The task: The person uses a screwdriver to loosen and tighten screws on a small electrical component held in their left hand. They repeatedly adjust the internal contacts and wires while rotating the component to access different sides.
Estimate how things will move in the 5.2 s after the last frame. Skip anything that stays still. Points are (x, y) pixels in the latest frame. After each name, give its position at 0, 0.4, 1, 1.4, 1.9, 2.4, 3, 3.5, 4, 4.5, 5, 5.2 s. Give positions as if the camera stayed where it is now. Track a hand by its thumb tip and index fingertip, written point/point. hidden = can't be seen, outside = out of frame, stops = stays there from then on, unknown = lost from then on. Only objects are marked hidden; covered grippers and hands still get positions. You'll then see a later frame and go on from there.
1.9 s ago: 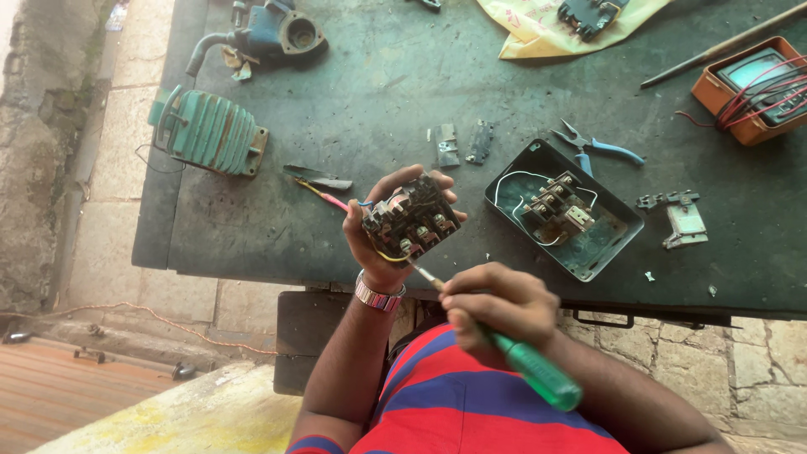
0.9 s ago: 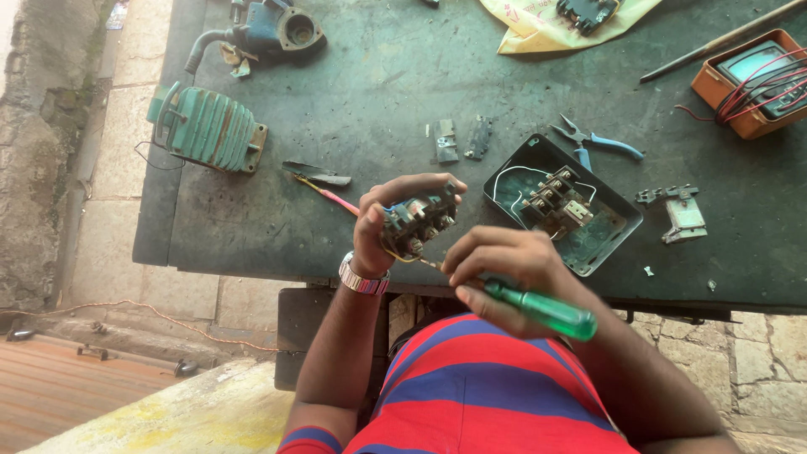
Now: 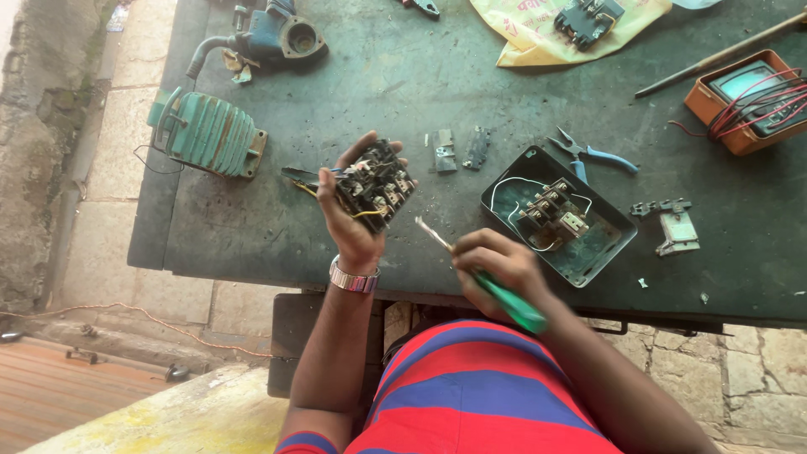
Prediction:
black electrical contactor with yellow wire: (373, 187) (375, 193) (395, 201) (394, 198) (396, 201) (388, 200) (385, 200) (421, 195) (425, 189) (424, 190) (395, 186) (381, 195)
green-handled screwdriver: (480, 275) (489, 282) (508, 331) (497, 323) (516, 310) (525, 305) (499, 259) (536, 247) (530, 254) (527, 260) (536, 298) (511, 293)
left hand: (320, 171)/(368, 135) (318, 178)/(372, 143) (353, 180)/(397, 146) (345, 180)/(390, 146) (337, 182)/(392, 145) (325, 184)/(383, 143) (322, 179)/(383, 146) (387, 190)/(403, 150) (411, 203)/(413, 145) (415, 207)/(410, 141) (371, 207)/(369, 136) (339, 199)/(373, 151)
right hand: (463, 272)/(460, 270) (478, 282)/(477, 276) (480, 301)/(473, 300) (475, 299)/(470, 299) (487, 288)/(483, 288) (504, 286)/(499, 289) (482, 252)/(481, 246) (514, 240)/(507, 233) (511, 245)/(505, 243) (507, 252)/(501, 252) (511, 281)/(509, 279) (494, 283)/(491, 277)

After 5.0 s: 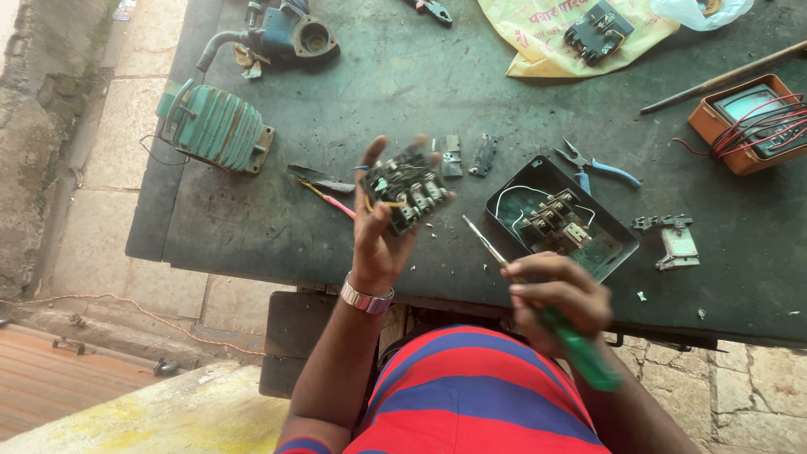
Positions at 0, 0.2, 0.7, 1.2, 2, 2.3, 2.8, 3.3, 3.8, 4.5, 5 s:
black electrical contactor with yellow wire: (406, 189) (391, 197) (394, 182) (423, 232) (425, 237) (420, 228) (423, 235) (426, 245) (418, 246) (420, 253) (417, 247)
green-handled screwdriver: (540, 306) (513, 300) (525, 297) (526, 294) (626, 323) (579, 358) (502, 386) (499, 397) (578, 374) (562, 359) (520, 386)
left hand: (382, 209)/(382, 138) (350, 199)/(386, 153) (400, 171)/(411, 153) (358, 276)/(359, 153) (343, 214)/(396, 164) (362, 233)/(380, 149) (348, 232)/(411, 180) (349, 245)/(414, 182) (332, 243)/(404, 178) (337, 251)/(411, 181) (333, 245)/(403, 179)
right hand: (515, 288)/(514, 287) (497, 290)/(494, 284) (507, 284)/(505, 280) (508, 280)/(507, 275) (615, 318)/(616, 302) (572, 368)/(577, 333) (473, 398)/(497, 368) (467, 385)/(489, 365) (532, 363)/(539, 341) (496, 348)/(508, 328) (475, 372)/(491, 351)

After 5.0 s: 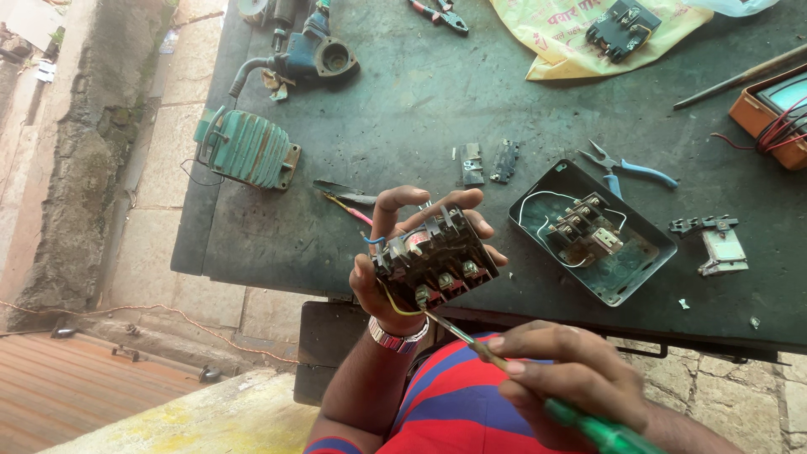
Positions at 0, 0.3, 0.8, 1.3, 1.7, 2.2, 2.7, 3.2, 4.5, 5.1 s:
black electrical contactor with yellow wire: (434, 259) (434, 258) (437, 259) (433, 240) (435, 242) (434, 249) (427, 231) (416, 249) (471, 272) (463, 273)
green-handled screwdriver: (545, 401) (544, 404) (544, 411) (523, 408) (561, 412) (542, 397) (613, 380) (557, 297) (708, 352) (710, 316)
left hand: (351, 260)/(419, 192) (354, 261)/(417, 188) (375, 269)/(422, 183) (396, 248)/(418, 184) (403, 258)/(421, 181) (363, 259)/(416, 176) (354, 221)/(407, 173) (324, 228)/(401, 187) (470, 307)/(458, 201) (473, 293)/(446, 209)
right hand: (498, 385)/(513, 364) (491, 380)/(509, 361) (500, 382)/(524, 375) (489, 373)/(509, 370) (512, 378)/(544, 370) (495, 372)/(514, 356) (557, 337)/(594, 335) (532, 281)/(529, 282) (646, 333)/(657, 315) (645, 314)/(652, 305)

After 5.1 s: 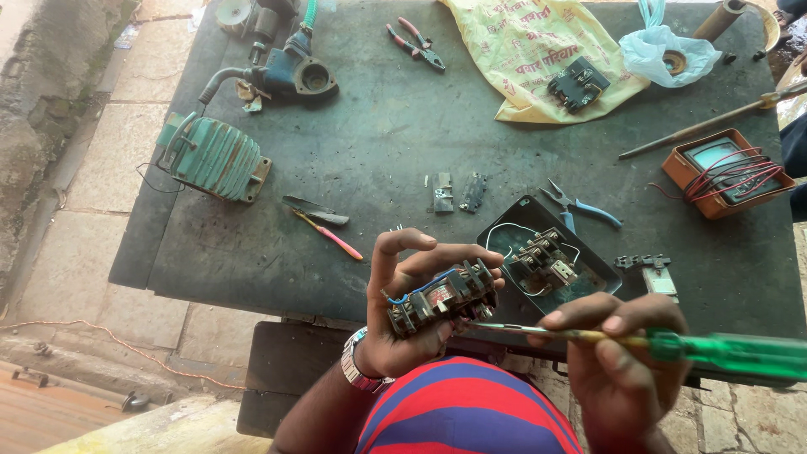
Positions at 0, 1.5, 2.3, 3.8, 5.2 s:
black electrical contactor with yellow wire: (441, 298) (444, 292) (445, 298) (450, 306) (440, 317)
green-handled screwdriver: (653, 344) (644, 409) (628, 412) (599, 428) (620, 429)
left hand: (449, 318)/(429, 236) (460, 326)/(442, 230) (452, 328)/(443, 239) (457, 329)/(448, 245) (450, 335)/(434, 243)
right hand: (600, 342)/(606, 334) (591, 384)/(600, 367) (569, 381)/(583, 366) (543, 373)/(559, 372) (563, 400)/(569, 387)

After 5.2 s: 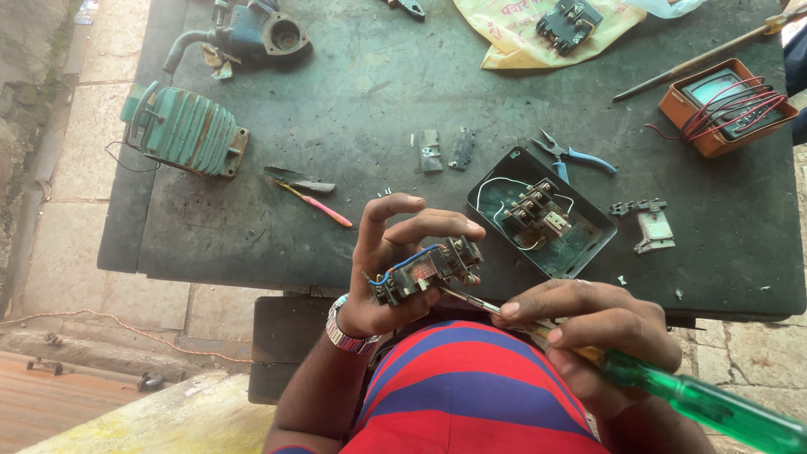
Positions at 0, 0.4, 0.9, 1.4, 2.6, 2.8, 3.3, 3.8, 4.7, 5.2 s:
black electrical contactor with yellow wire: (426, 270) (430, 270) (432, 271) (433, 262) (429, 238) (428, 238) (436, 244) (427, 241) (431, 248) (426, 249)
green-handled screwdriver: (613, 366) (599, 389) (620, 371) (651, 308) (568, 353) (583, 361) (569, 356) (569, 367) (588, 333) (588, 342)
left hand: (438, 288)/(414, 194) (449, 298)/(419, 197) (448, 290)/(424, 193) (447, 325)/(423, 183) (355, 266)/(416, 172) (354, 268)/(416, 173) (398, 299)/(421, 186) (403, 304)/(403, 182) (401, 306)/(412, 189) (399, 310)/(406, 189)
right hand: (555, 343)/(561, 330) (547, 352)/(552, 344) (555, 341)/(554, 329) (615, 319)/(606, 306) (535, 320)/(539, 310) (541, 313)/(547, 307) (533, 303)/(533, 305) (524, 323)/(528, 316) (548, 296)/(550, 285) (539, 303)/(546, 293)

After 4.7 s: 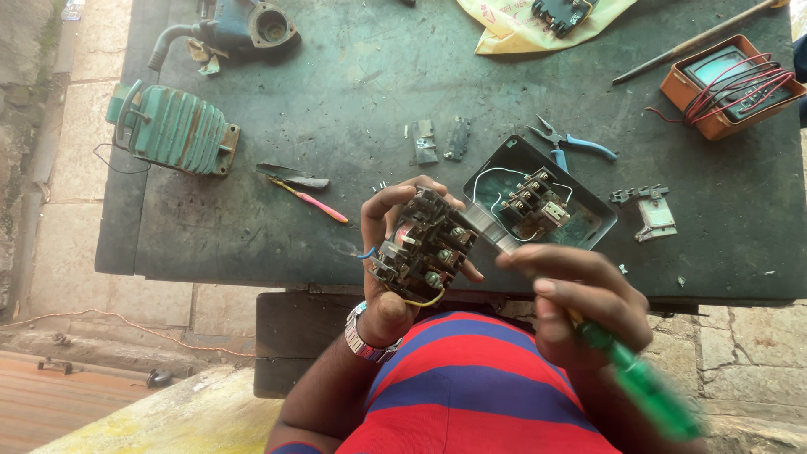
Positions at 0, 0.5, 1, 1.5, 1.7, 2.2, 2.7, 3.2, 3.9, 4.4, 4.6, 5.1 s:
black electrical contactor with yellow wire: (424, 246) (419, 248) (424, 252) (423, 256) (420, 254) (424, 262) (407, 257) (416, 257) (427, 259) (366, 239) (355, 251) (354, 244)
green-handled screwdriver: (586, 330) (586, 341) (591, 343) (582, 345) (568, 357) (621, 345) (495, 256) (591, 356) (542, 296) (481, 275) (464, 281) (517, 286)
left hand: (393, 308)/(403, 184) (391, 312)/(397, 185) (387, 319)/(399, 186) (400, 325)/(402, 193) (395, 321)/(393, 188) (392, 325)/(399, 195) (308, 243)/(407, 195) (360, 262)/(426, 194) (365, 260)/(441, 197) (308, 227)/(359, 183) (300, 238)/(349, 201) (304, 225)/(364, 196)
right hand: (546, 293)/(548, 282) (536, 300)/(543, 290) (551, 296)/(554, 294) (535, 301)/(540, 294) (525, 307)/(526, 305) (597, 296)/(604, 286) (464, 241)/(462, 231) (552, 305)/(543, 297) (527, 291)/(520, 271) (466, 264)/(459, 244) (457, 278)/(450, 257) (508, 274)/(496, 267)

